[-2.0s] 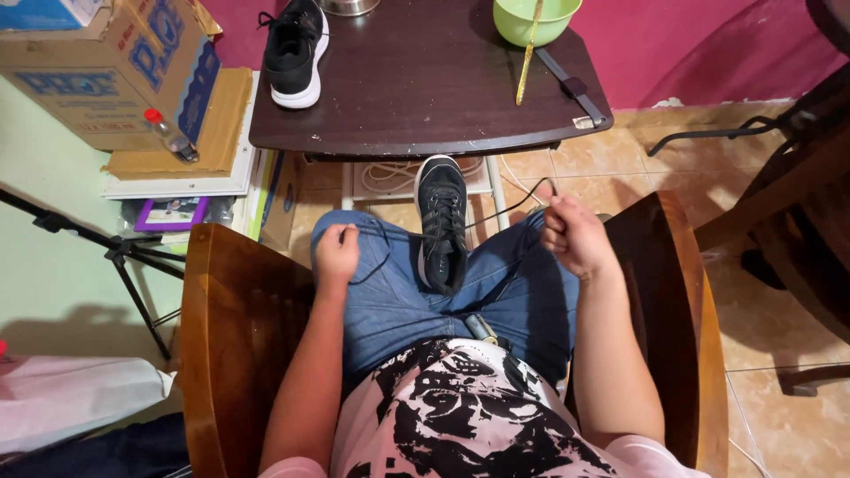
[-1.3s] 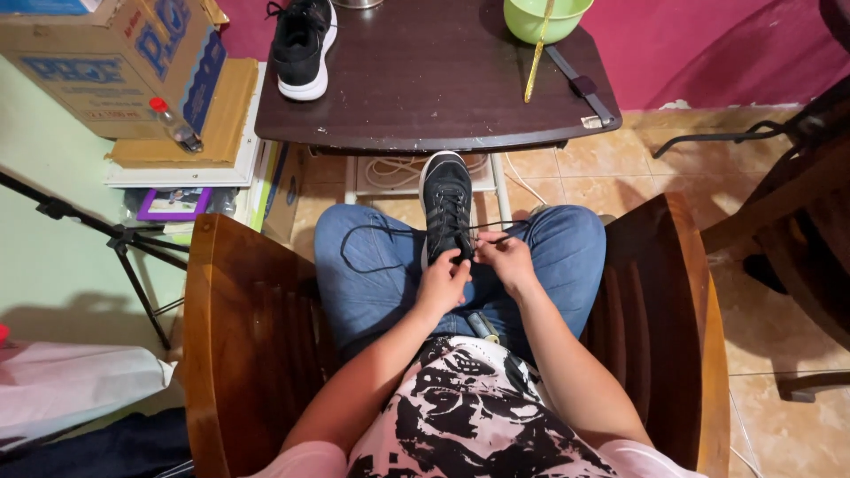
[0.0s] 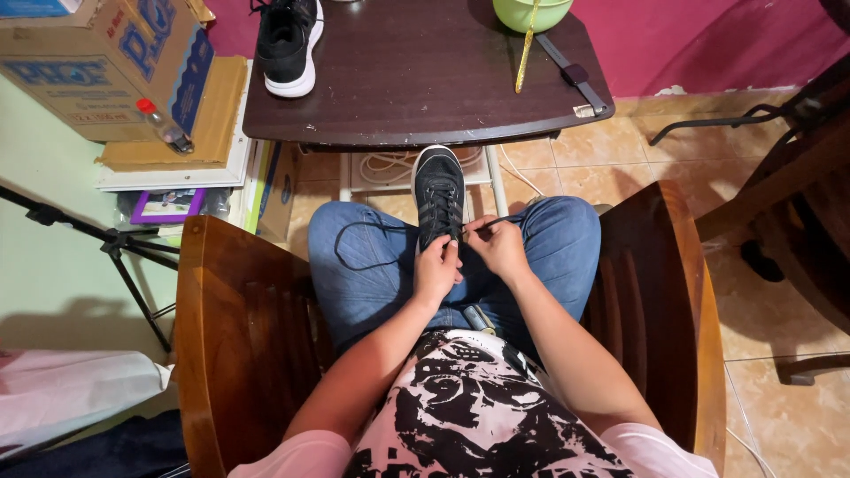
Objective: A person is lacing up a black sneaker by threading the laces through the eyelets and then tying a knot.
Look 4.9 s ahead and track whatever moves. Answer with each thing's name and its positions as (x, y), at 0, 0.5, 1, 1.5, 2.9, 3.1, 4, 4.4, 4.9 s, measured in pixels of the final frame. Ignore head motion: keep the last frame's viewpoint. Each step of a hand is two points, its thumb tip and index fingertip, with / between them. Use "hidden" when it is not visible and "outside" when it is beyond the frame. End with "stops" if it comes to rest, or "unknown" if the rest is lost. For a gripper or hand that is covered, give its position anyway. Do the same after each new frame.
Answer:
black sneaker with gray stripes: (438, 210) (437, 209) (437, 206) (436, 208) (451, 210) (450, 199) (448, 202) (436, 216) (454, 229)
black shoelace: (441, 218) (440, 217) (440, 213) (440, 217) (452, 212) (452, 206) (451, 217) (438, 219) (457, 226)
left hand: (453, 242)/(452, 238) (448, 242)/(452, 237) (449, 241)/(453, 240) (438, 264)/(440, 262) (418, 287)/(415, 265) (451, 265)/(446, 243) (447, 263)/(441, 262) (414, 241)/(410, 209) (453, 246)/(430, 244)
right hand: (468, 233)/(468, 226) (468, 234)/(466, 228) (463, 238)/(460, 229) (456, 243)/(465, 229) (477, 242)/(486, 229) (478, 238)/(488, 225) (464, 242)/(472, 226) (454, 249)/(460, 234) (445, 265)/(455, 250)

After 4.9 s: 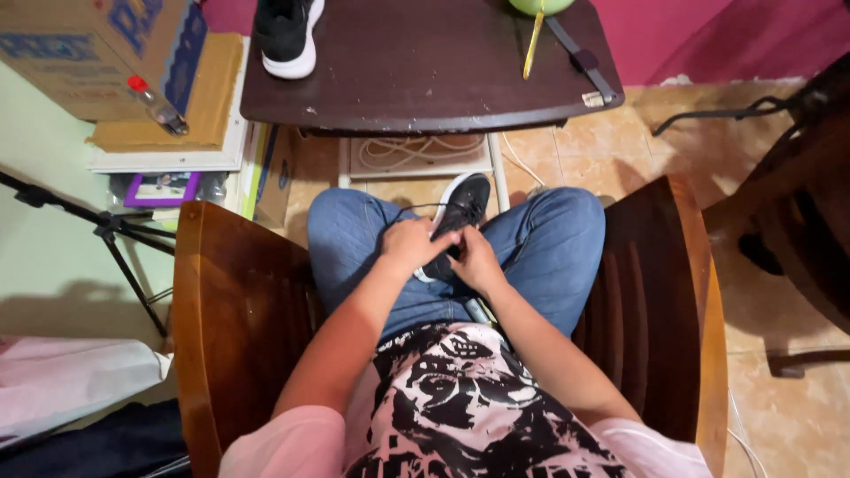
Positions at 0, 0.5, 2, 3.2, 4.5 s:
black sneaker with gray stripes: (457, 219) (460, 208) (440, 205) (460, 181) (455, 166)
black shoelace: (460, 216) (460, 214) (443, 211) (461, 193) (464, 201)
left hand: (455, 237)/(432, 234) (436, 253)/(430, 235) (413, 217)/(416, 213) (382, 178)/(404, 180) (436, 229)/(425, 202)
right hand: (447, 256)/(457, 241) (461, 241)/(492, 214) (461, 247)/(466, 223) (482, 221)/(496, 213) (488, 238)/(504, 222)

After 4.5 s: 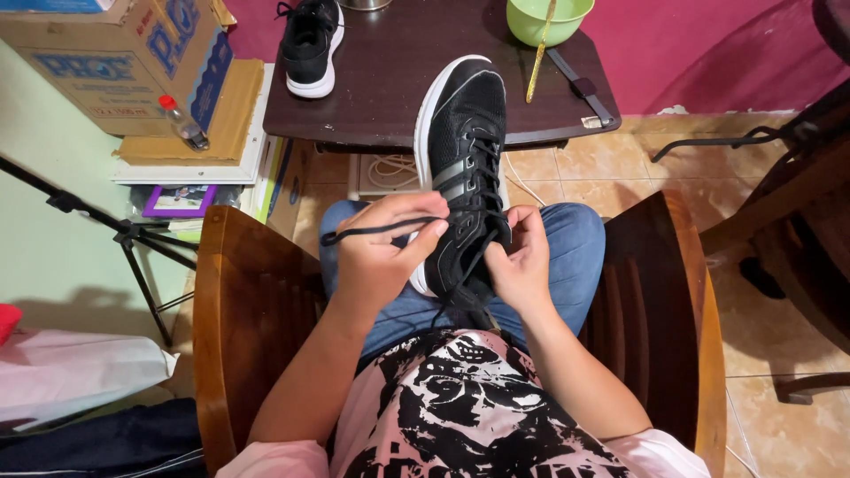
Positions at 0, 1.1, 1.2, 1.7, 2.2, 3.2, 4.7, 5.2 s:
black sneaker with gray stripes: (462, 175) (451, 183) (455, 181) (458, 177) (482, 152) (353, 110) (451, 178) (452, 208)
black shoelace: (471, 199) (462, 202) (464, 199) (469, 190) (485, 181) (410, 176) (456, 196) (455, 222)
left hand: (446, 225)/(437, 199) (461, 230)/(461, 222) (464, 229)/(450, 219) (488, 249)/(459, 211) (472, 237)/(425, 189) (376, 185)/(327, 156) (444, 222)/(421, 202) (443, 237)/(427, 218)
right hand: (491, 243)/(507, 228) (488, 248)/(500, 231) (489, 247)/(502, 230) (493, 240)/(505, 223) (503, 241)/(522, 225) (667, 205)/(651, 209) (471, 244)/(487, 227) (470, 252)/(481, 241)

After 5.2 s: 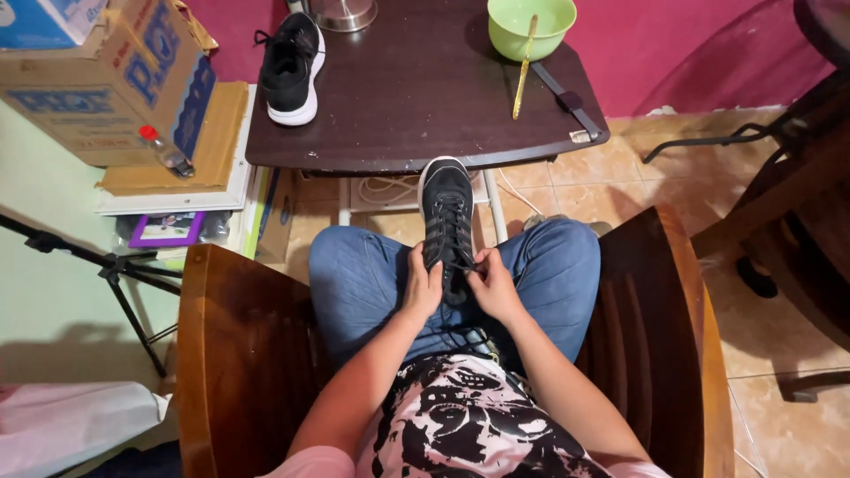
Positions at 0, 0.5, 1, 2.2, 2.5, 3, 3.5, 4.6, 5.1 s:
left hand: (438, 258)/(422, 239) (448, 268)/(426, 246) (437, 277)/(433, 278) (462, 293)/(459, 277) (466, 282)/(459, 266) (461, 280)/(457, 264) (455, 279)/(456, 261) (455, 267)/(456, 269) (391, 271)/(395, 268)
right hand: (466, 272)/(478, 260) (477, 283)/(479, 281) (527, 232)/(514, 224) (485, 243)/(479, 256) (477, 258)/(480, 253) (477, 257)/(478, 250) (472, 256)/(472, 251) (455, 278)/(469, 256) (462, 268)/(478, 251)

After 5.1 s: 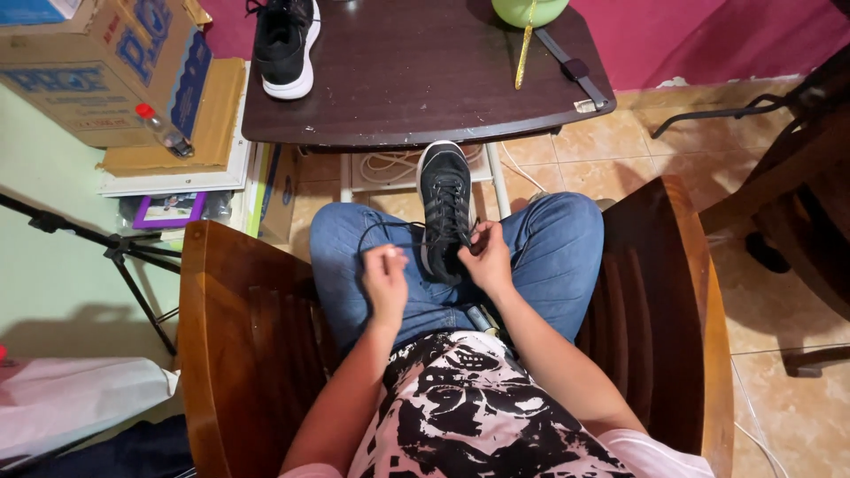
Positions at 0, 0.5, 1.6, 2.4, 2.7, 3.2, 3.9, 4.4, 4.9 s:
black sneaker with gray stripes: (445, 210) (440, 211) (470, 162) (534, 139) (517, 151) (449, 187) (431, 224) (429, 220) (427, 235)
black shoelace: (445, 218) (438, 222) (476, 179) (526, 193) (523, 198) (464, 212) (429, 205) (426, 207) (421, 224)
left hand: (387, 252)/(391, 248) (287, 219)/(284, 217) (432, 232)/(428, 202) (244, 275)/(266, 312) (253, 256)/(275, 270) (425, 324)/(451, 335) (382, 204)/(383, 199) (392, 214)/(395, 211) (404, 246)/(406, 250)
right hand: (461, 247)/(477, 229) (455, 249)/(466, 229) (508, 230)/(524, 219) (566, 194)/(584, 184) (553, 203)/(569, 191) (504, 230)/(510, 213) (471, 236)/(476, 228) (469, 233)/(476, 226) (462, 241)/(466, 232)

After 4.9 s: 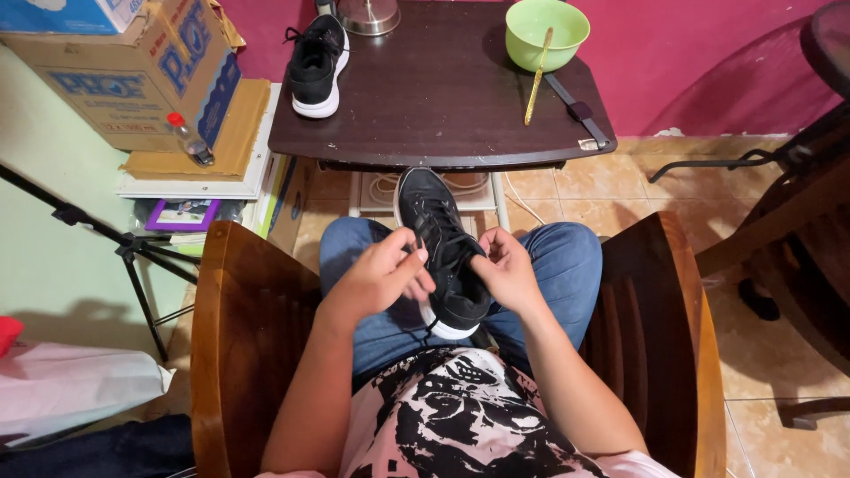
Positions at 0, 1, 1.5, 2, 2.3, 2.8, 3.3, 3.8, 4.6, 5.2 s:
black sneaker with gray stripes: (441, 250) (443, 245) (443, 243) (443, 243) (441, 244) (451, 234) (450, 231) (455, 225) (460, 225) (460, 221)
black shoelace: (441, 235) (441, 222) (443, 221) (443, 222) (442, 223) (450, 217) (450, 217) (455, 212) stops
left hand: (424, 253)/(424, 258) (416, 228)/(419, 225) (426, 233)/(423, 226) (428, 233)/(420, 228) (428, 234)/(421, 228) (439, 236)/(432, 231) (439, 233)/(429, 231) (448, 256)/(437, 229) (439, 253)/(449, 244) (457, 250)/(455, 253)
right hand: (473, 258)/(478, 249) (478, 258)/(483, 249) (480, 256)/(486, 248) (479, 257)/(485, 247) (477, 257)/(483, 247) (483, 252)/(490, 244) (480, 252)/(488, 244) (485, 251)/(491, 243) stops

